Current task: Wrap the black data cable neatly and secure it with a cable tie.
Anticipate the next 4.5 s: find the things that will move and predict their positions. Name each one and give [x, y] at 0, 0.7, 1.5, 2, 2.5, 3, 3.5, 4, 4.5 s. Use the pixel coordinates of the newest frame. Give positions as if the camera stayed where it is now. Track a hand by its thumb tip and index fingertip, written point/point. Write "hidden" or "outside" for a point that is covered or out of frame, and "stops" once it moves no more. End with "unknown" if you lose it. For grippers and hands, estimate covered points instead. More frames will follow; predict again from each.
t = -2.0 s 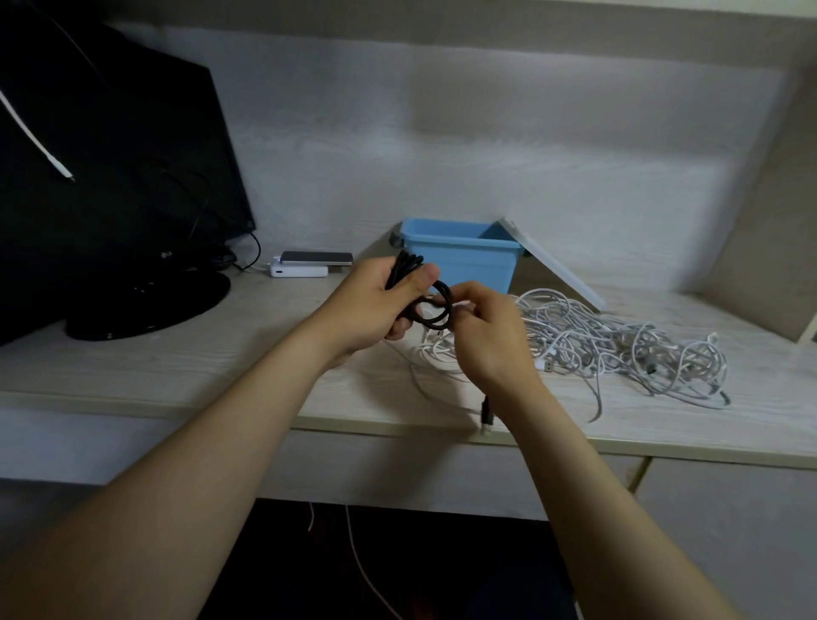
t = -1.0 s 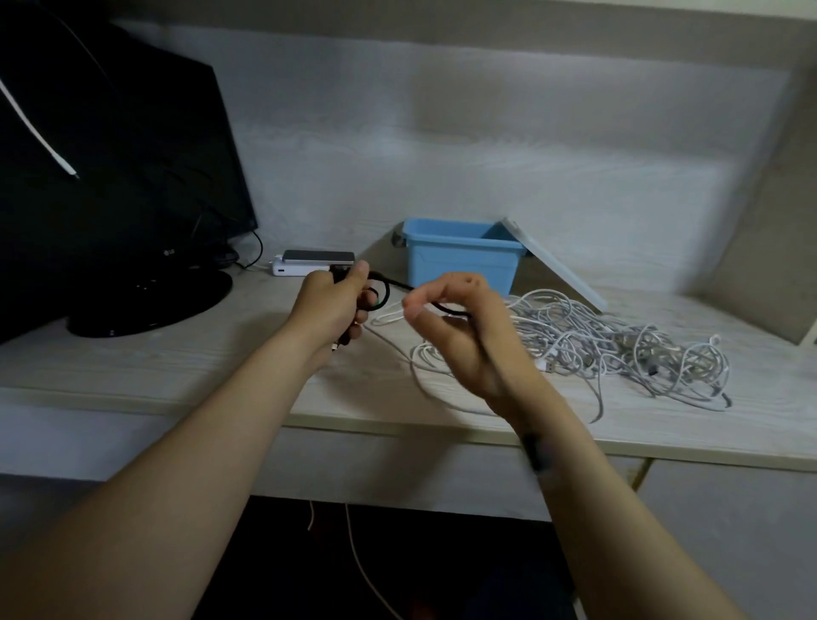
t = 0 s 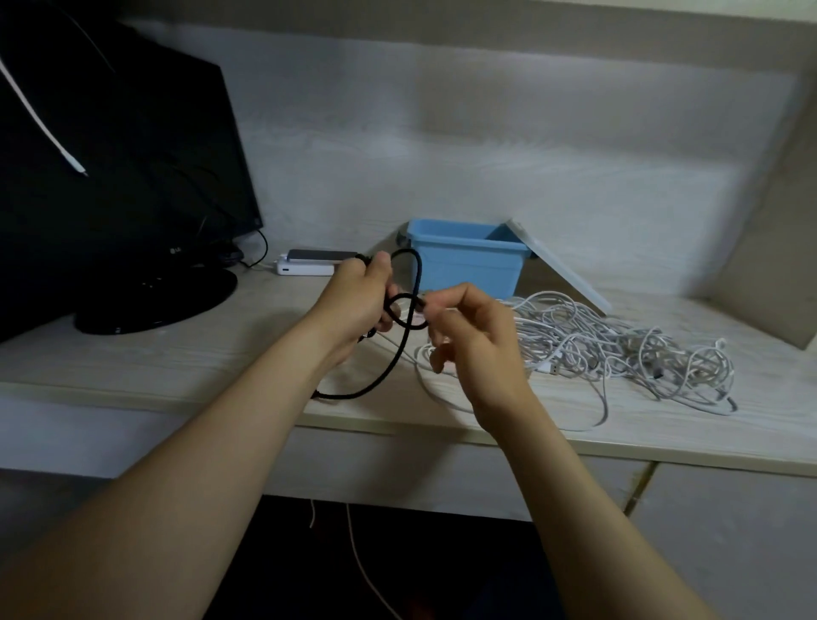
black data cable: [401, 302] [396, 328] [410, 300] [420, 308] [386, 297] [416, 299] [433, 292] [407, 248] [403, 258]
left hand: [383, 253]/[391, 279] [429, 279]/[402, 308] [399, 305]/[411, 302] [416, 261]/[402, 287] [397, 246]/[401, 261] [433, 282]/[443, 305] [437, 260]/[427, 285] [413, 210]/[430, 228] [392, 208]/[404, 234]
right hand: [429, 307]/[428, 312] [512, 270]/[490, 279] [471, 270]/[466, 279] [483, 257]/[503, 272] [429, 323]/[444, 323] [454, 307]/[422, 252] [465, 261]/[446, 235] [460, 250]/[432, 261] [420, 293]/[417, 285]

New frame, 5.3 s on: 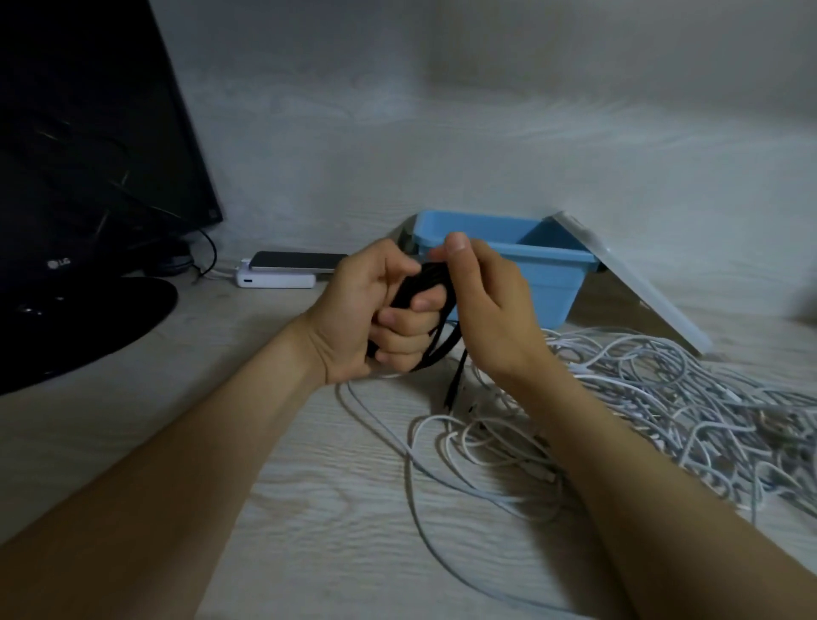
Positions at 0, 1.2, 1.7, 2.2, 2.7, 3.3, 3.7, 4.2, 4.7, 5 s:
black data cable: [421, 289] [420, 282] [292, 248] [349, 266] [359, 269] [367, 273] [349, 275] [342, 254] [349, 268] [331, 255]
green cable tie: hidden hidden [360, 327] [396, 255] [392, 272] [404, 279] [451, 223] [409, 256] [417, 330] [422, 294]
black cable tie: hidden [339, 308] [350, 337] [381, 239] [380, 257] [394, 266] [381, 263] [362, 258] [373, 320] [373, 320]
left hand: [424, 269]/[417, 302] [460, 318]/[462, 320] [335, 269]/[330, 276] [390, 278]/[385, 294] [390, 290]/[396, 287] [406, 287]/[407, 297] [351, 304]/[340, 308] [353, 261]/[333, 257] [373, 285]/[355, 289] [342, 274]/[341, 274]
right hand: [454, 235]/[435, 275] [483, 232]/[471, 223] [364, 336]/[353, 314] [386, 303]/[387, 292] [403, 281]/[414, 273] [418, 276]/[423, 299] [470, 241]/[473, 244] [423, 261]/[422, 266] [417, 296]/[435, 327] [381, 359]/[403, 363]

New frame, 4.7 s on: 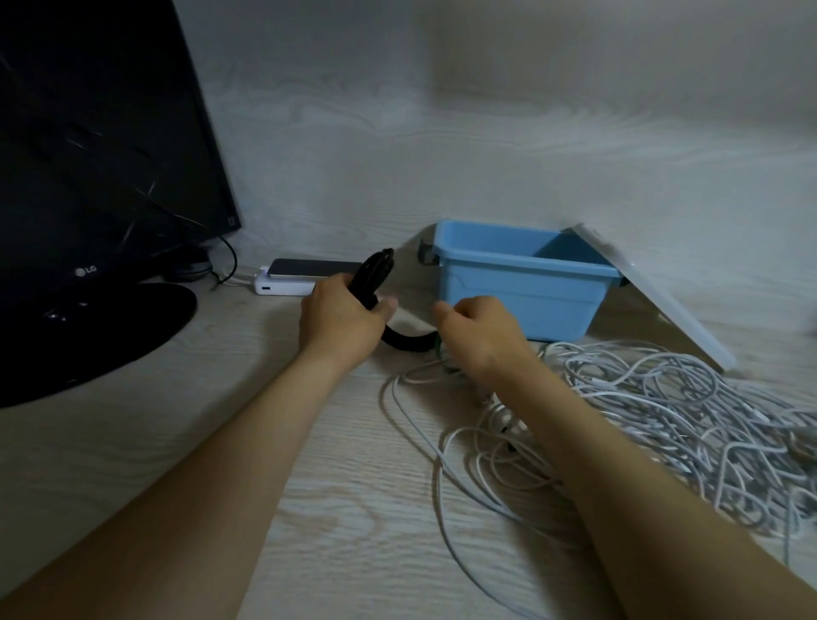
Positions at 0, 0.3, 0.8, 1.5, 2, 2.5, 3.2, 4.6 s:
black data cable: [370, 279] [353, 265] [402, 263] [434, 298] [451, 321] [455, 294] [425, 263] [443, 268]
green cable tie: [439, 343] [446, 307] [457, 244] hidden hidden [490, 255] [409, 272] [390, 263]
left hand: [394, 296]/[376, 300] [363, 285]/[362, 285] [412, 270]/[394, 272] [438, 313]/[426, 318] [462, 358]/[465, 359] [470, 322]/[466, 322] [437, 307]/[444, 313] [415, 242]/[448, 277]
right hand: [440, 309]/[459, 341] [403, 371]/[425, 376] [473, 279]/[439, 267] [452, 256]/[453, 294] [469, 262]/[470, 295] [503, 238]/[486, 234] [436, 274]/[431, 307] [431, 286]/[422, 280]

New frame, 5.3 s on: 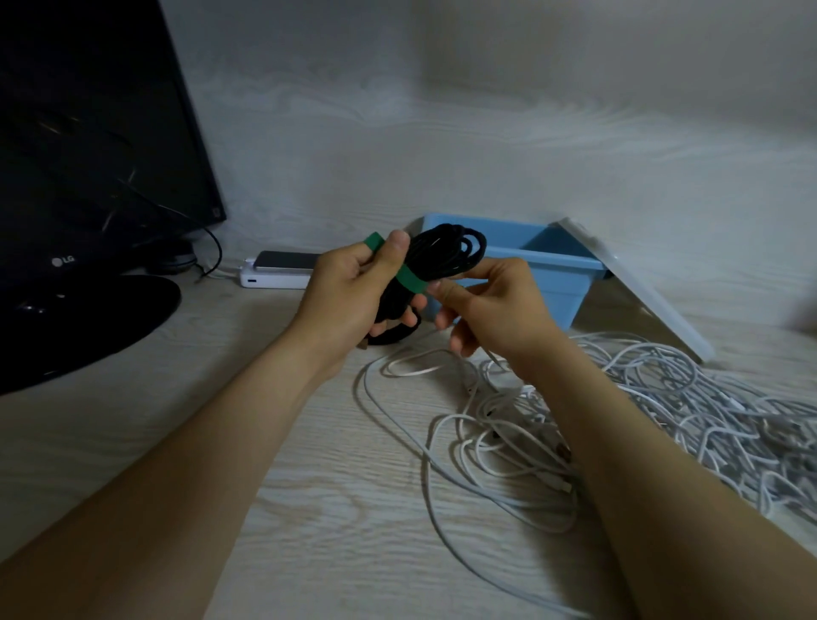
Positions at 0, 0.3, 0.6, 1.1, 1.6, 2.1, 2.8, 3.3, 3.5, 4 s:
black data cable: [428, 262] [438, 274] [453, 311] [443, 330] [425, 306] [426, 314] [439, 318] [425, 306] [435, 315] [442, 252]
green cable tie: [408, 277] [407, 283] [416, 286] [422, 296] [431, 297] [440, 321] [426, 315] [419, 309] [416, 307] [472, 256]
left hand: [401, 232]/[420, 267] [411, 248]/[420, 282] [441, 282]/[437, 298] [450, 306]/[426, 315] [438, 287]/[423, 270] [446, 301]/[445, 303] [428, 283]/[408, 303] [391, 256]/[403, 303] [405, 259]/[404, 295] [364, 238]/[383, 257]
right hand: [434, 282]/[427, 288] [446, 289]/[433, 289] [462, 275]/[440, 296] [442, 283]/[438, 284] [448, 267]/[451, 271] [444, 268]/[455, 272] [433, 275]/[438, 282] [408, 294]/[403, 294] [412, 301]/[422, 284] [461, 257]/[475, 261]

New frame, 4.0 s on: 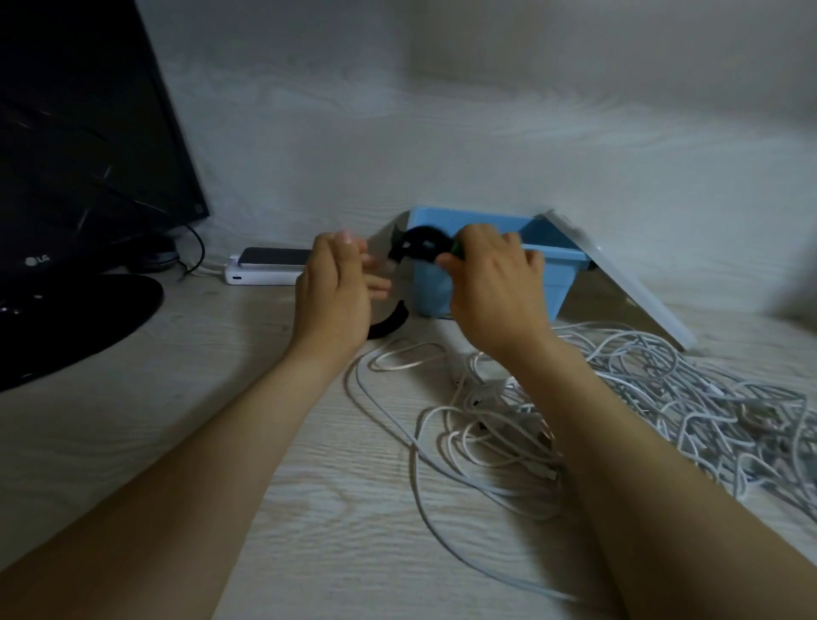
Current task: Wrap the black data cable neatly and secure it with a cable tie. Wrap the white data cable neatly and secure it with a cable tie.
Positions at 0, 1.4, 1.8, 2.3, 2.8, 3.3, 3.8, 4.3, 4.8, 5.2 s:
white data cable: hidden [422, 265] [429, 259] [382, 303] [347, 291] [359, 296] [343, 309] [402, 332] [411, 332] [431, 323]
left hand: [348, 233]/[368, 252] [380, 261]/[389, 270] [378, 246]/[375, 256] [377, 262]/[438, 311] [380, 257]/[411, 270] [380, 248]/[393, 280] [392, 249]/[406, 276] [412, 293]/[425, 297] [438, 313]/[406, 311] [446, 291]/[392, 214]
right hand: [446, 250]/[461, 254] [463, 326]/[473, 333] [534, 293]/[513, 269] [442, 270]/[416, 249] [444, 277]/[450, 244] [537, 316]/[525, 290] [449, 348]/[455, 361] [498, 304]/[488, 303] [502, 234]/[499, 248] [488, 247]/[468, 244]

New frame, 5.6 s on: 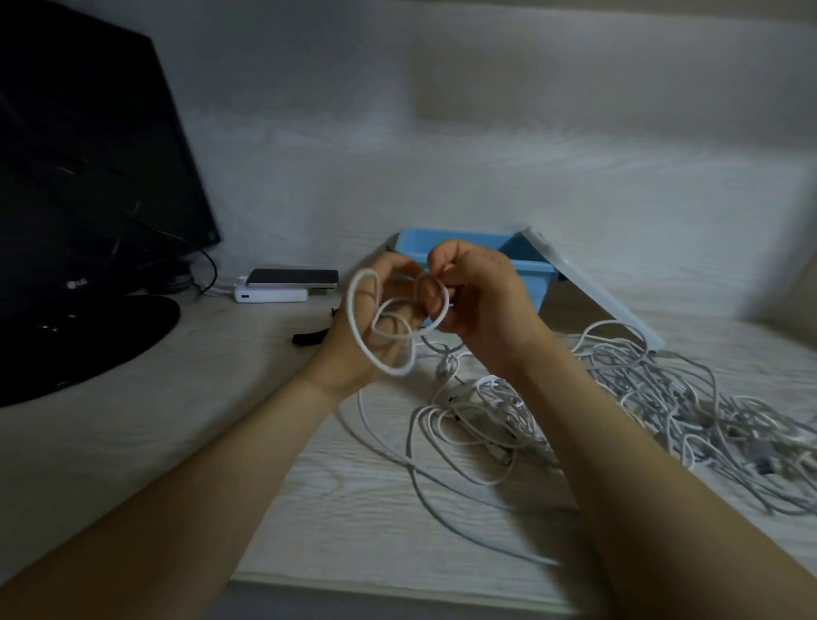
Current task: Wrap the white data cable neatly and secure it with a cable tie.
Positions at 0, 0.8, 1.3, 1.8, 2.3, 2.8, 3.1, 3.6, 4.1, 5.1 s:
white data cable: [393, 320] [337, 320] [344, 374] [256, 360] [303, 318] [467, 388] [421, 325] [466, 330] [470, 385] [327, 308]
right hand: [442, 280]/[434, 274] [432, 476]/[430, 460] [426, 303]/[395, 244] [366, 258]/[331, 159] [536, 380]/[512, 358] [595, 364]/[575, 362] [565, 349]/[546, 346] [612, 347]/[638, 322] [617, 350]/[576, 342] [650, 356]/[639, 337]

